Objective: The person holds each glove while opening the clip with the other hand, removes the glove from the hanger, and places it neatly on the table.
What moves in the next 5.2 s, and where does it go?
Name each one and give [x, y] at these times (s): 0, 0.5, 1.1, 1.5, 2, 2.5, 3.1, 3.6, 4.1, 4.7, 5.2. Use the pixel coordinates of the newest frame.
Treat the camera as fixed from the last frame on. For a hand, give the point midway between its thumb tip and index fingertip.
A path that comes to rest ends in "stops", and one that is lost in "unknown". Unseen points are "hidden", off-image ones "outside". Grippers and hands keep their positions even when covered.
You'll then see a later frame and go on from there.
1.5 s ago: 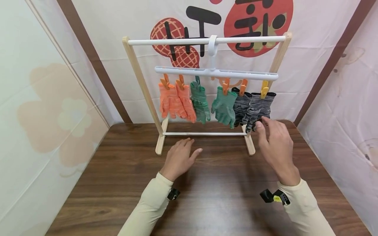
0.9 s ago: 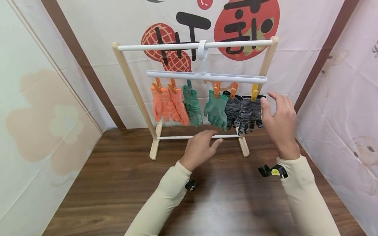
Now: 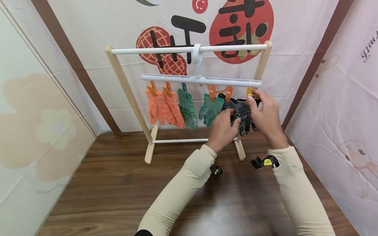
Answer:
gray striped glove: [243, 115] [245, 118] [244, 118] [245, 121] [241, 126] [229, 136] [201, 149] [193, 160] [182, 172] [167, 179] [158, 182]
left hand: [230, 113] [231, 112] [231, 112] [230, 113] [229, 117] [217, 127] [192, 138] [182, 147] [171, 156] [156, 163] [146, 167]
right hand: [242, 94] [242, 92] [239, 93] [239, 92] [239, 92] [238, 93] [236, 95] [236, 96] stops

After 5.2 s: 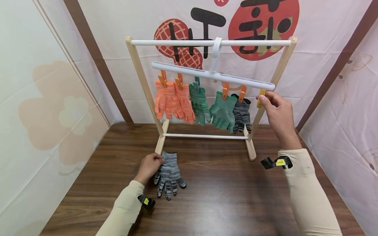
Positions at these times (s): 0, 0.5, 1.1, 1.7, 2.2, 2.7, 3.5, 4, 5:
gray striped glove: [169, 174] [165, 175] [163, 176] [163, 176] [159, 176] stops
white clip hanger: [213, 75] [214, 75] [216, 76] [217, 76] [220, 76] stops
left hand: [156, 160] [151, 163] [147, 165] [148, 165] [146, 161] [153, 152] [202, 142] [215, 138] [236, 124]
right hand: [252, 95] [253, 94] [256, 93] [257, 92] [258, 94] [256, 100] [253, 100] [253, 99] [244, 92]

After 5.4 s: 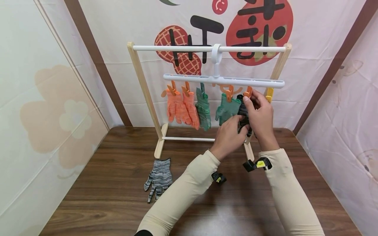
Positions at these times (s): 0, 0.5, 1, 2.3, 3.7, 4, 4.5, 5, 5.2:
gray striped glove: [244, 116] [243, 117] [243, 119] [244, 124] [209, 162] [203, 168] [196, 173] stops
left hand: [238, 121] [232, 117] [229, 111] [230, 116] [198, 151] [190, 154] [182, 159] [177, 164] [176, 166]

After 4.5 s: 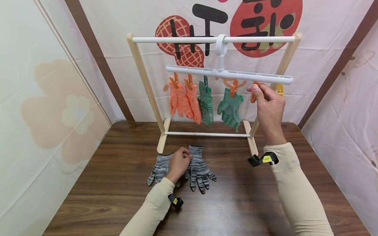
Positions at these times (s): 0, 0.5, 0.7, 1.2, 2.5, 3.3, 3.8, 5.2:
gray striped glove: [198, 168] [198, 171] [198, 171] [197, 172] [202, 180] stops
left hand: [184, 154] [179, 159] [178, 161] [176, 161] [215, 116] [219, 103] [221, 100] [223, 98]
right hand: [246, 84] [246, 84] [245, 85] [245, 84] [246, 91] [243, 95] [240, 95] [231, 79]

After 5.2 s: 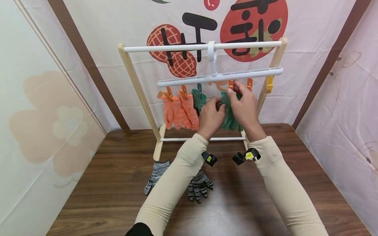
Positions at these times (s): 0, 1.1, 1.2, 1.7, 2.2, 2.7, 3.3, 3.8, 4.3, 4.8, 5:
green glove: [229, 113] [229, 120] [229, 121] [226, 141] [230, 157] [228, 169] [226, 171] [225, 173] stops
left hand: [216, 102] [215, 110] [215, 111] [212, 131] [215, 145] [213, 155] [210, 156] [208, 157] [206, 154] [203, 135] [201, 129]
right hand: [223, 84] [220, 84] [220, 84] [223, 83] [222, 84] [221, 85] [221, 86] [222, 88] [223, 92] [220, 99] [217, 100]

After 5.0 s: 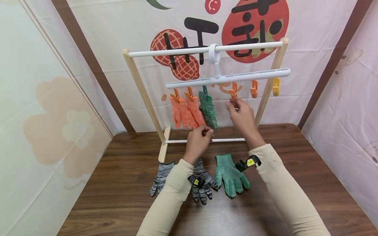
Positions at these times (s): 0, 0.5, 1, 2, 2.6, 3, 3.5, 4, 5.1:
green glove: [207, 110] [207, 110] [207, 110] [208, 115] [207, 116] [209, 118] [209, 117] [209, 119] [213, 119]
left hand: [205, 130] [204, 124] [201, 119] [200, 114] [197, 111] [194, 109] [192, 106] [192, 108] [196, 111]
right hand: [220, 101] [219, 101] [212, 100] [194, 93] [193, 93] [194, 92] [194, 92] [194, 92] [196, 87]

